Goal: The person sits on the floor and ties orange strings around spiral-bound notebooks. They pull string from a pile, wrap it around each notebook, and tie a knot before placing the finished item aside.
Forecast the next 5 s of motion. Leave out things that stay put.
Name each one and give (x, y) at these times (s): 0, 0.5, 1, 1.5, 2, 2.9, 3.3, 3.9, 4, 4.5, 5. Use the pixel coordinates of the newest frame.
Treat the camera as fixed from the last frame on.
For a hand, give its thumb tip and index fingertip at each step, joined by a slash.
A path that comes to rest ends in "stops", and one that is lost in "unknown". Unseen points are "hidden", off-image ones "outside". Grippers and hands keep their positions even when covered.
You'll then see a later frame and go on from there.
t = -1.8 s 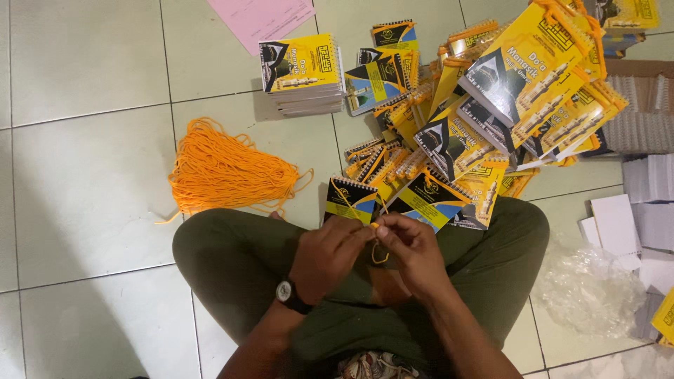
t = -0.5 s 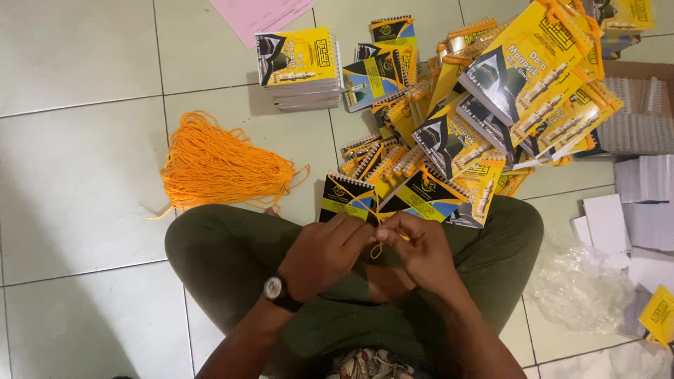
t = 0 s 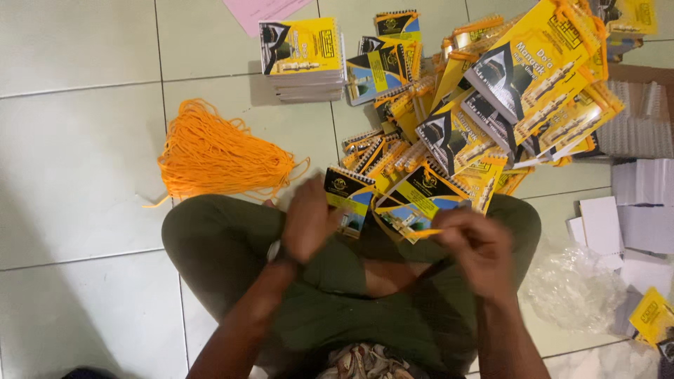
small spiral notebook with black, blue and yellow cover: (348, 202) (318, 186) (352, 326) (362, 283) (381, 278) (401, 229) (396, 228) (392, 236) (389, 236) (397, 232) (394, 104)
orange string: (400, 223) (475, 200) (447, 287) (423, 222) (414, 257) (395, 219) (387, 216) (383, 221) (382, 219) (387, 214) (405, 61)
left hand: (349, 211)/(322, 179) (304, 159)/(308, 164) (343, 288)/(369, 271) (371, 244)/(366, 258) (368, 231)/(378, 231) (390, 231)/(397, 206) (379, 232)/(388, 207) (380, 234)/(387, 208) (379, 233)/(387, 205) (379, 224)/(388, 199) (299, 165)/(292, 164)
right hand: (444, 230)/(439, 234) outside (481, 178)/(476, 182) (445, 147)/(445, 153) (437, 194)/(432, 190) (409, 219)/(411, 210) (401, 214)/(409, 210) (400, 217)/(404, 226) (390, 218)/(396, 222) (405, 210)/(417, 202) (410, 108)/(411, 119)

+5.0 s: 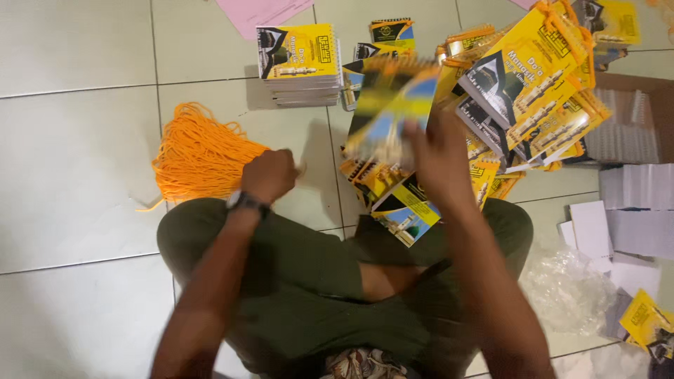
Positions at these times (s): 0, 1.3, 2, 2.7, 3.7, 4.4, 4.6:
small spiral notebook with black, blue and yellow cover: (392, 111) (382, 47) stops
orange string: (402, 69) (394, 27) stops
small spiral notebook with black, blue and yellow cover: (298, 52) (298, 52) (298, 52) (298, 52) (298, 52) (313, 124) (368, 222)
orange string: hidden (295, 176) (434, 175) (445, 255) (434, 236) (431, 236) (442, 225)
left hand: (297, 170)/(290, 169) (292, 178)/(290, 168) (263, 156)/(260, 155) (415, 275)/(415, 276) (322, 143)/(317, 134) (295, 138)/(295, 129) (350, 218)/(356, 212)
right hand: (408, 114)/(409, 126) (294, 179)/(297, 185) (536, 204)/(530, 213) (501, 194)/(482, 188) (448, 244)/(444, 240) (452, 224)/(451, 220) (453, 214)/(452, 210)

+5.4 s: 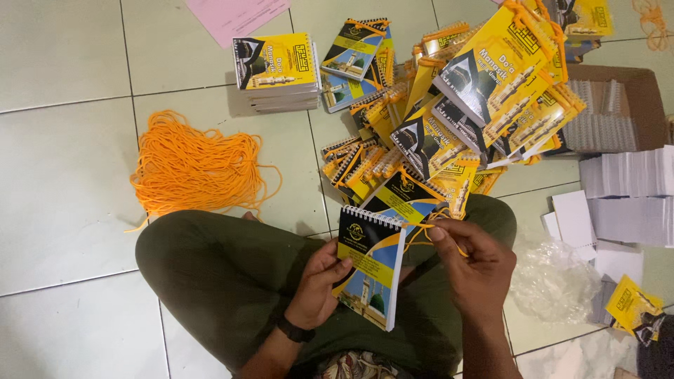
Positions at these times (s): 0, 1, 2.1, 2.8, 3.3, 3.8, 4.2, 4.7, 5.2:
small spiral notebook with black, blue and yellow cover: (369, 267) (370, 271) (372, 267) (369, 266) (371, 265) (372, 266) (300, 227) (343, 245) (359, 248)
orange string: (430, 230) (433, 239) (428, 226) (429, 228) (428, 235) (425, 235) (425, 232) (435, 253) (437, 246)
left hand: (350, 258)/(359, 236) (348, 263)/(359, 246) (345, 263)/(345, 236) (343, 263)/(344, 231) (342, 262)/(340, 227) (346, 262)/(352, 242) (284, 238)/(283, 217) (321, 250)/(325, 232) (336, 249)/(342, 227)
right hand: (437, 230)/(437, 225) (432, 250)/(433, 255) (430, 247)/(433, 256) (412, 255)/(418, 219) (431, 263)/(431, 225) (424, 265)/(417, 214) (451, 266)/(443, 264) (467, 216)/(467, 220) (493, 208)/(494, 209)

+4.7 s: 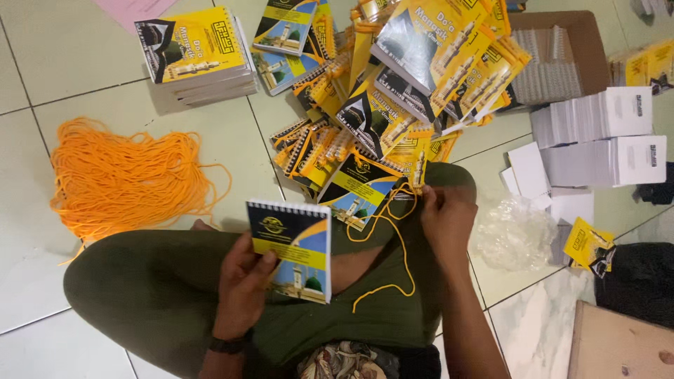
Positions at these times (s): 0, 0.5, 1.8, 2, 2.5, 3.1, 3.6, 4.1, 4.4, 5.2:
small spiral notebook with black, blue and yellow cover: (291, 251) (308, 251) (327, 262) (322, 267) (321, 268) (322, 266) (319, 260) (290, 221) (285, 201) (285, 201)
orange string: (398, 232) (397, 227) (360, 251) (352, 242) (358, 251) (366, 243) (349, 240) (299, 193) (357, 239) (345, 213)
left hand: (273, 256)/(276, 234) (288, 253)/(294, 226) (297, 266)/(287, 228) (298, 269)/(306, 241) (289, 274)/(288, 236) (290, 272)/(296, 243) (282, 269)/(289, 224) (213, 172)/(228, 169) (197, 151)/(209, 143) (314, 215)/(324, 212)
right hand: (424, 190)/(425, 194) (447, 181)/(448, 181) (359, 258)/(357, 208) (341, 264)/(344, 206) (376, 256)/(351, 214) (375, 258)/(373, 224) (348, 248)/(341, 219) (315, 209)/(317, 186) (365, 212)/(354, 184) (385, 203)/(385, 202)

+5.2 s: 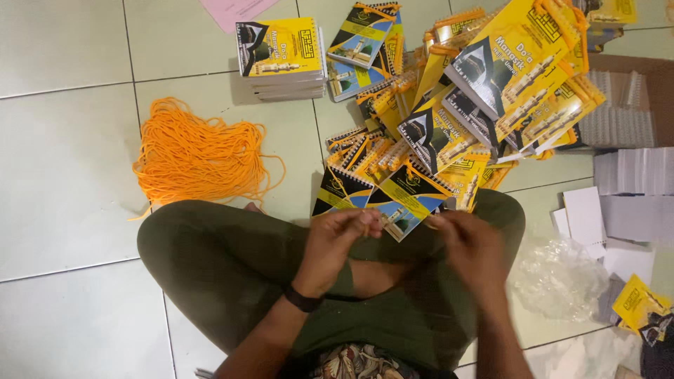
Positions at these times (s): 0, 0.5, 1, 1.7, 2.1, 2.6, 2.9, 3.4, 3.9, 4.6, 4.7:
orange string: (395, 219) (372, 215) (373, 225) (371, 225) (372, 227) (376, 235) (370, 251) (368, 241) (354, 236) (358, 229) (359, 229)
left hand: (368, 215)/(377, 214) (375, 226)/(386, 223) (360, 214)/(368, 210) (354, 208)/(362, 209) (360, 216)/(366, 214) (378, 243)/(381, 249) (375, 251)/(373, 257) (360, 226)/(376, 231) (350, 236)/(338, 252) (359, 226)/(350, 212) (358, 232)/(354, 223)
right hand: (437, 216)/(436, 215) (382, 237)/(379, 234) (401, 254)/(396, 255) (407, 264)/(419, 269) (410, 264)/(425, 268) (396, 245)/(384, 222) (372, 250)/(367, 247) (381, 244)/(378, 245) (364, 231)/(360, 234) (362, 230)/(359, 221) (363, 232)/(360, 225)

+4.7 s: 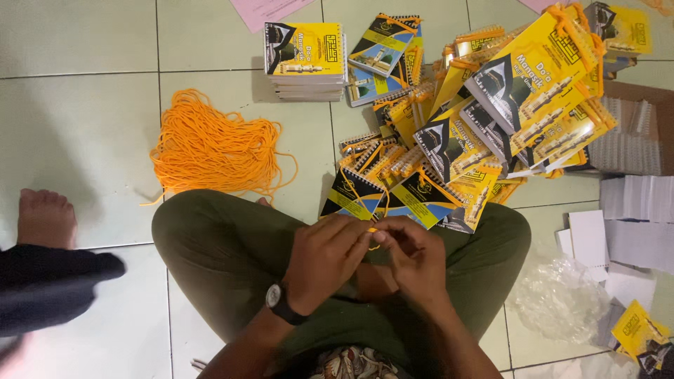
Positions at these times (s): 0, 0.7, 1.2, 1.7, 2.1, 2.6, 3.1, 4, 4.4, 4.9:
small spiral notebook with black, blue and yellow cover: (353, 197) (353, 197) (353, 197) (353, 197) (353, 197) (353, 197) (354, 206) (355, 347) (357, 314) (367, 296)
orange string: (374, 228) (372, 227) (370, 222) (381, 225) (374, 230) (380, 238) (437, 255) (438, 297) (391, 238) (402, 287)
left hand: (373, 231)/(371, 222) (372, 226)/(365, 221) (368, 218)/(363, 216) (371, 228)/(376, 221) (368, 230)/(365, 226) (380, 265)/(376, 258) (350, 189)/(332, 162) (365, 301)/(380, 299) (377, 267)/(367, 283) (351, 255)/(356, 250)
right hand: (377, 232)/(374, 225) (375, 234)/(371, 228) (369, 228)/(365, 225) (385, 226)/(378, 230) (374, 239)/(368, 243) (382, 252)/(382, 268) (482, 279)/(474, 268) (467, 202)/(465, 207) (410, 183)/(407, 181) (422, 221)/(423, 220)

